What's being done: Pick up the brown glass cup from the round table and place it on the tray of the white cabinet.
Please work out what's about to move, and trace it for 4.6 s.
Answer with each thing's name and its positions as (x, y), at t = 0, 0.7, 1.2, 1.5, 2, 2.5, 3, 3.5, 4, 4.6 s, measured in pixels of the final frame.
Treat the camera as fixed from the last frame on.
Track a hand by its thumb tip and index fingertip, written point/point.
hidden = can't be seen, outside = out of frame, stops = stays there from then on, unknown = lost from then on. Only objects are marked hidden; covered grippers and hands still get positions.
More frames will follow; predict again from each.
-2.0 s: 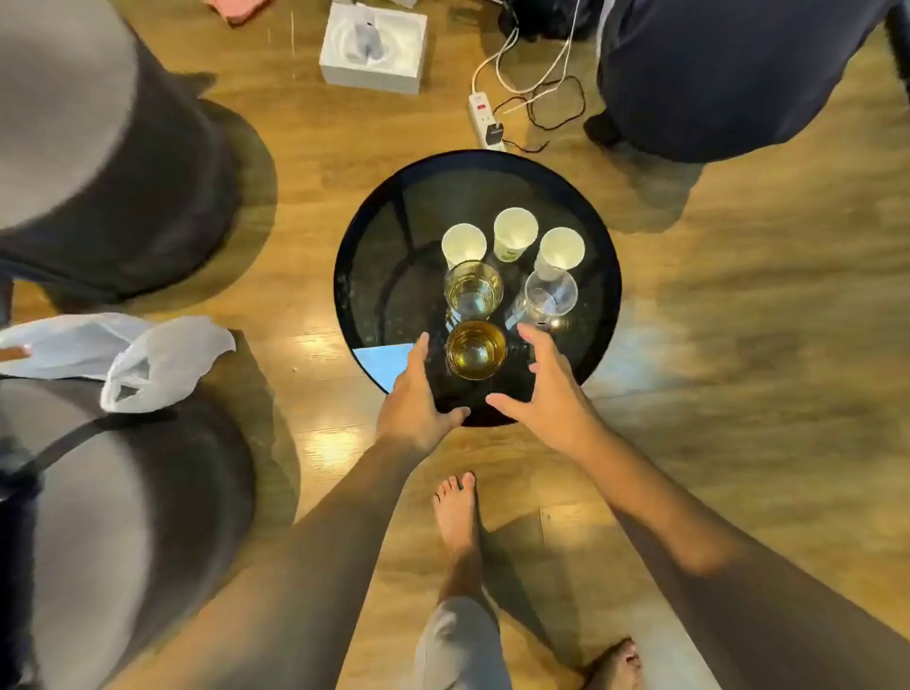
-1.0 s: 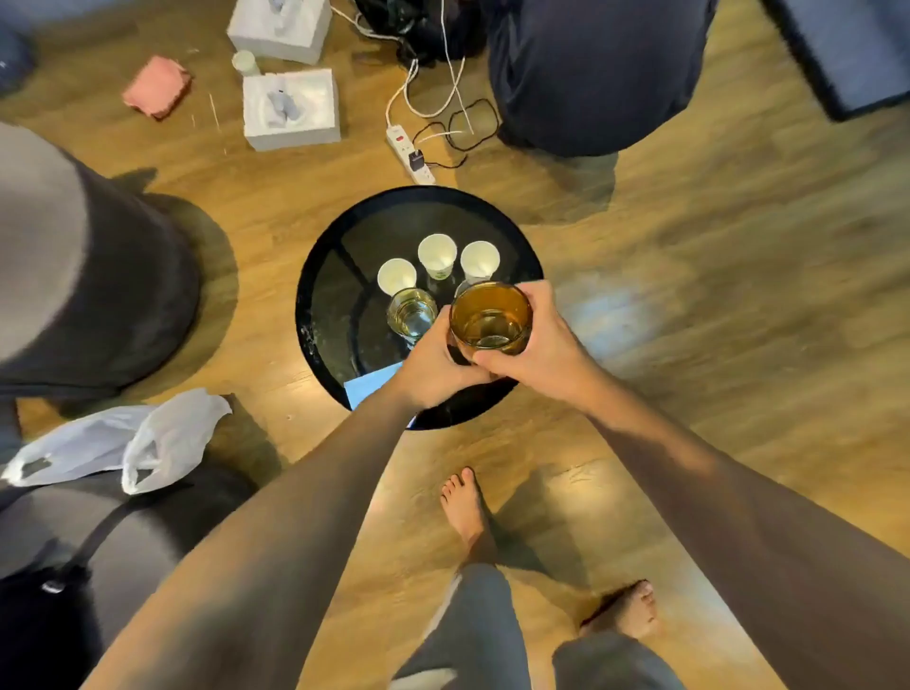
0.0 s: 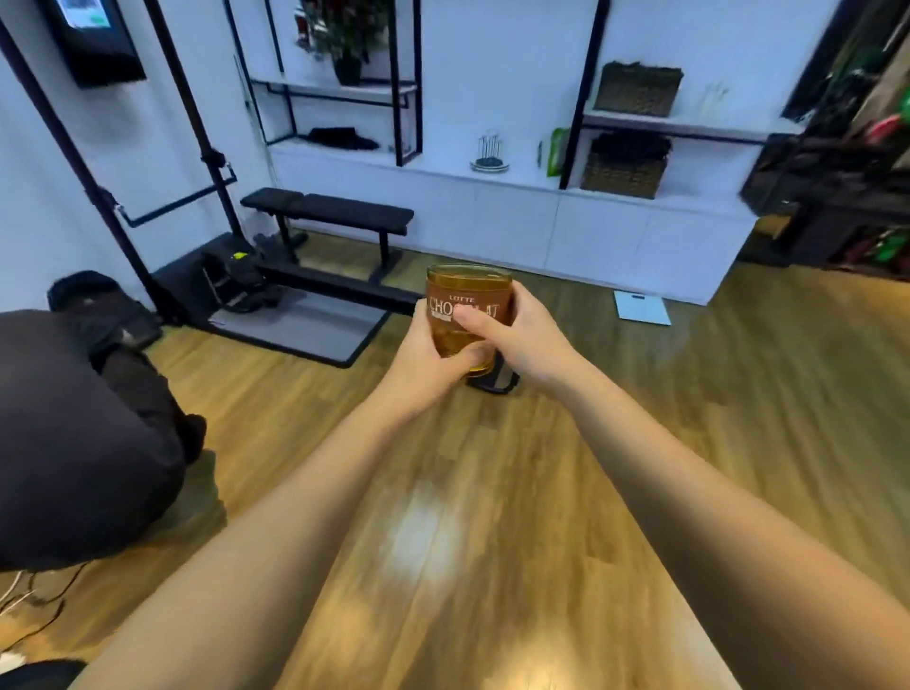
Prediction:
brown glass cup: (468, 313) (602, 154) (624, 112) (639, 87) (618, 79) (594, 71) (576, 65) (530, 78) (499, 89) (493, 112)
left hand: (490, 347)/(459, 299) (610, 182)/(587, 154) (630, 132)/(609, 116) (642, 108)/(624, 95) (618, 97)/(606, 86) (593, 90)/(577, 78) (576, 87)/(558, 72) (523, 98)/(514, 90) (499, 104)/(489, 97) (495, 130)/(488, 128)
right hand: (453, 307)/(471, 280) (595, 152)/(602, 141) (619, 111)/(620, 105) (631, 89)/(633, 83) (611, 82)/(613, 77) (586, 80)/(588, 73) (571, 69)/(567, 74) (527, 83)/(528, 84) (501, 102)/(497, 101) (493, 124)/(490, 127)

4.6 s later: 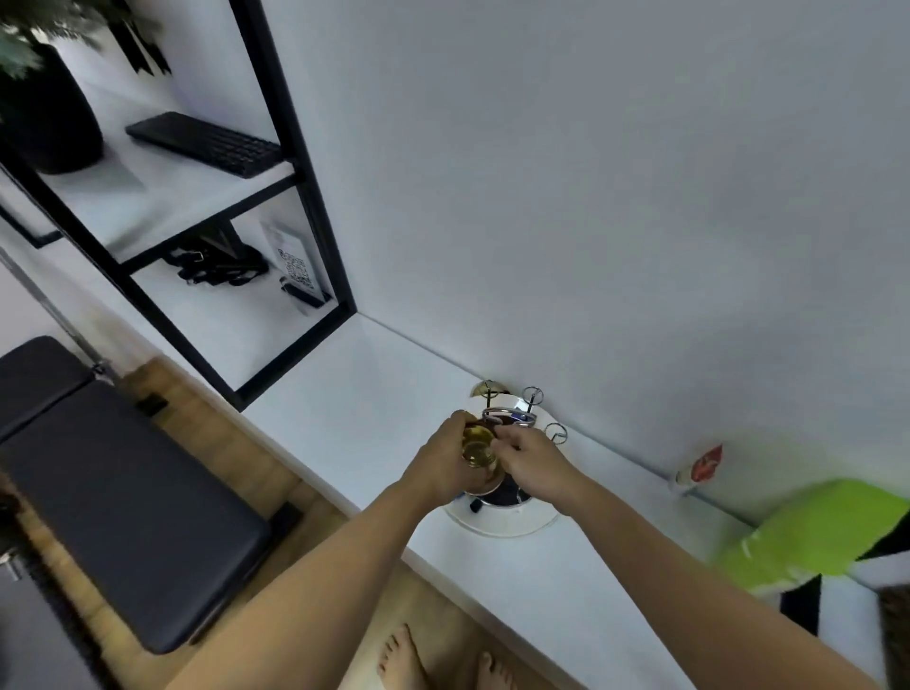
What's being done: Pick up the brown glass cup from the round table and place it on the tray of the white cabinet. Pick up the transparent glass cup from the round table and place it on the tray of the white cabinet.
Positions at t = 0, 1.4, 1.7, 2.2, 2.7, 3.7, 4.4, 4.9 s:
brown glass cup: (481, 452) (484, 477) (484, 477) hidden hidden hidden hidden hidden
left hand: (498, 475)/(479, 428) (471, 279)/(446, 222) (426, 193)/(372, 95) (44, 638)/outside unknown
right hand: (495, 441)/(481, 443) (480, 308)/(496, 250) (434, 229)/(474, 123) (103, 546)/(97, 460) unknown

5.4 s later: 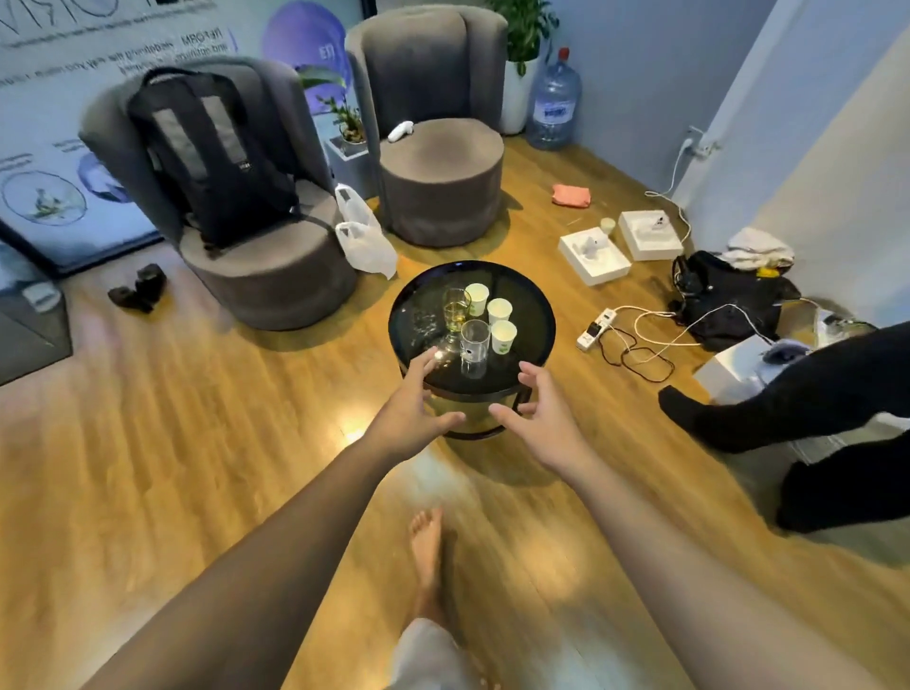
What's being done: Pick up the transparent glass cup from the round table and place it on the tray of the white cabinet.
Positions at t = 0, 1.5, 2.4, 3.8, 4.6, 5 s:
transparent glass cup: (475, 349) (475, 300) (535, 98) hidden hidden hidden
left hand: (468, 416)/(436, 345) (480, 318)/(472, 295) (561, 186)/(521, 74) unknown
right hand: (490, 405)/(520, 361) (464, 308)/(490, 295) (493, 83)/(575, 48) unknown

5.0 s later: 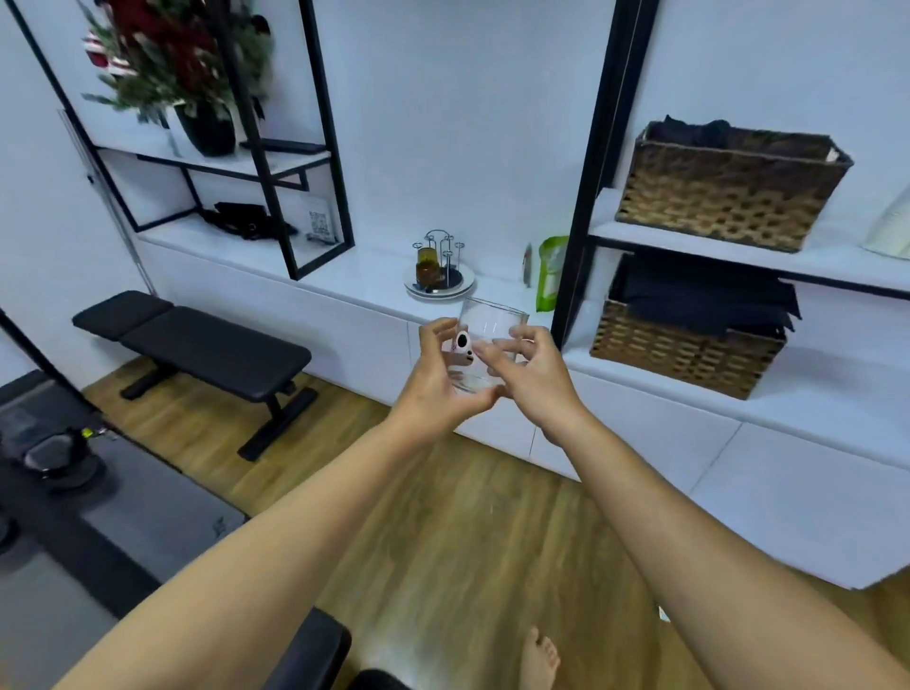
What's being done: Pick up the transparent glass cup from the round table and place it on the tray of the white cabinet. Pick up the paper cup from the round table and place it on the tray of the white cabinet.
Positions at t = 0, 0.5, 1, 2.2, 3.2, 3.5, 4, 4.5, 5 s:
transparent glass cup: (488, 344) (484, 227) (449, 209) (450, 248) (450, 244) (449, 247) (449, 247) hidden hidden
left hand: (505, 387)/(461, 324) (501, 251)/(471, 219) (453, 236)/(441, 207) (454, 252)/(445, 240) (450, 235)/(448, 230) (447, 161)/(440, 151) (406, 126)/(396, 116) (342, 153)/(317, 155) (275, 283)/(239, 298)
right hand: (474, 341)/(507, 331) (485, 228)/(500, 236) (452, 214)/(462, 205) (455, 244)/(455, 254) (454, 234)/(462, 236) (447, 173)/(457, 161) (412, 137)/(417, 123) (342, 172)/(336, 166) (277, 285)/(262, 281)

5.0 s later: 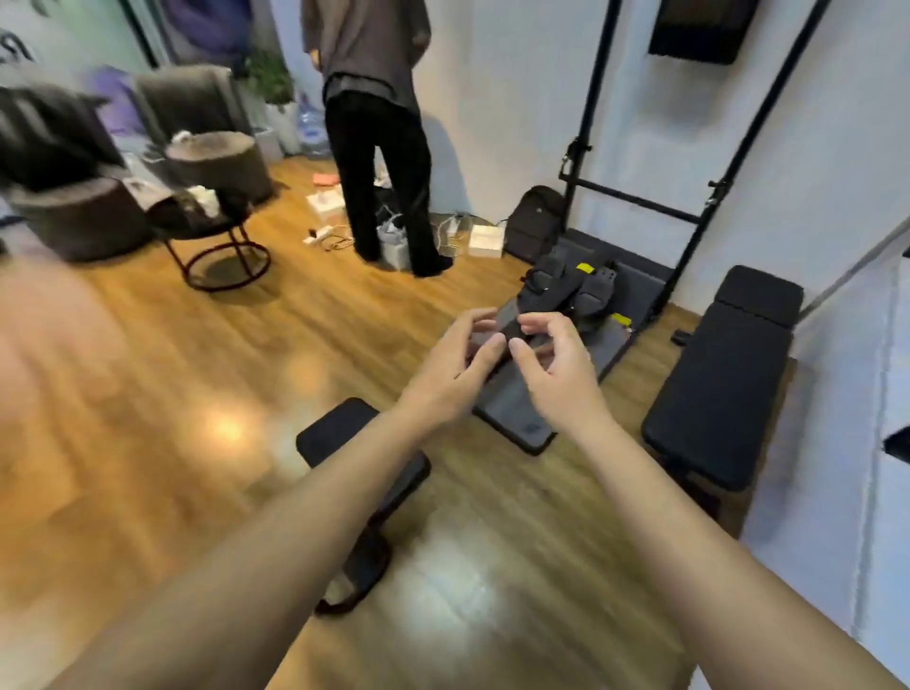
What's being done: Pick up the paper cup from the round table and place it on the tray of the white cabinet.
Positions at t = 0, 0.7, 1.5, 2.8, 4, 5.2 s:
white paper cup with green print: hidden (204, 205) (204, 205) (204, 205) (200, 182) (174, 122)
left hand: (502, 333)/(495, 311) outside outside (144, 161)/(136, 154) (197, 183)/(200, 182) (165, 132)/(181, 122)
right hand: (512, 339)/(516, 322) outside outside/(3, 181) (140, 147)/(158, 142) (190, 181)/(209, 178) (160, 112)/(182, 117)

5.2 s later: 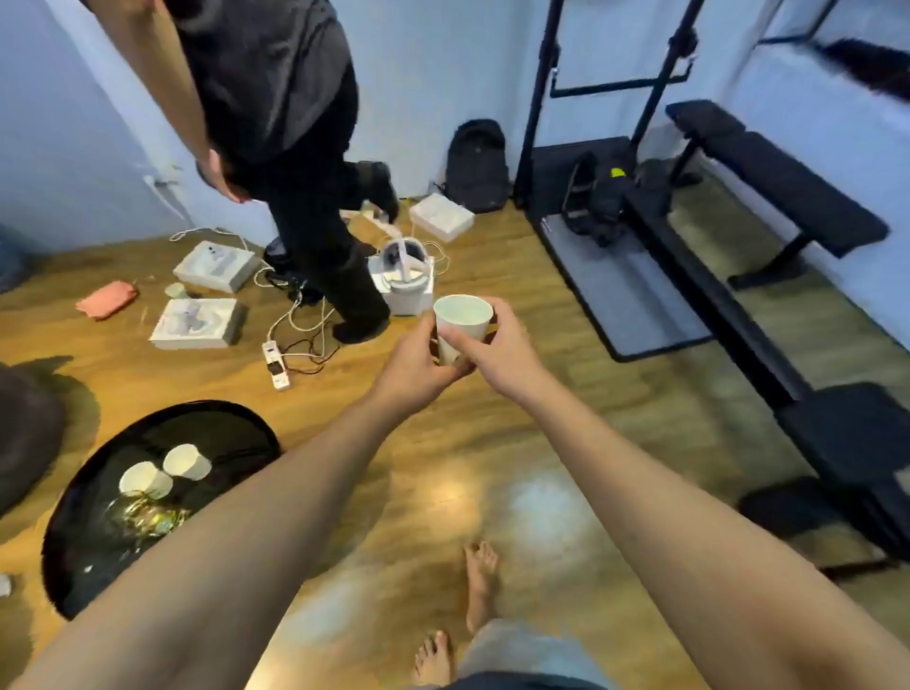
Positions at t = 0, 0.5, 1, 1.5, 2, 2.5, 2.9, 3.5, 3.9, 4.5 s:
white paper cup with green print: (462, 326) outside outside outside outside outside outside outside outside outside
left hand: (477, 360)/(456, 317) outside outside outside outside outside outside outside outside outside
right hand: (442, 330)/(470, 302) outside outside outside outside outside outside outside outside outside

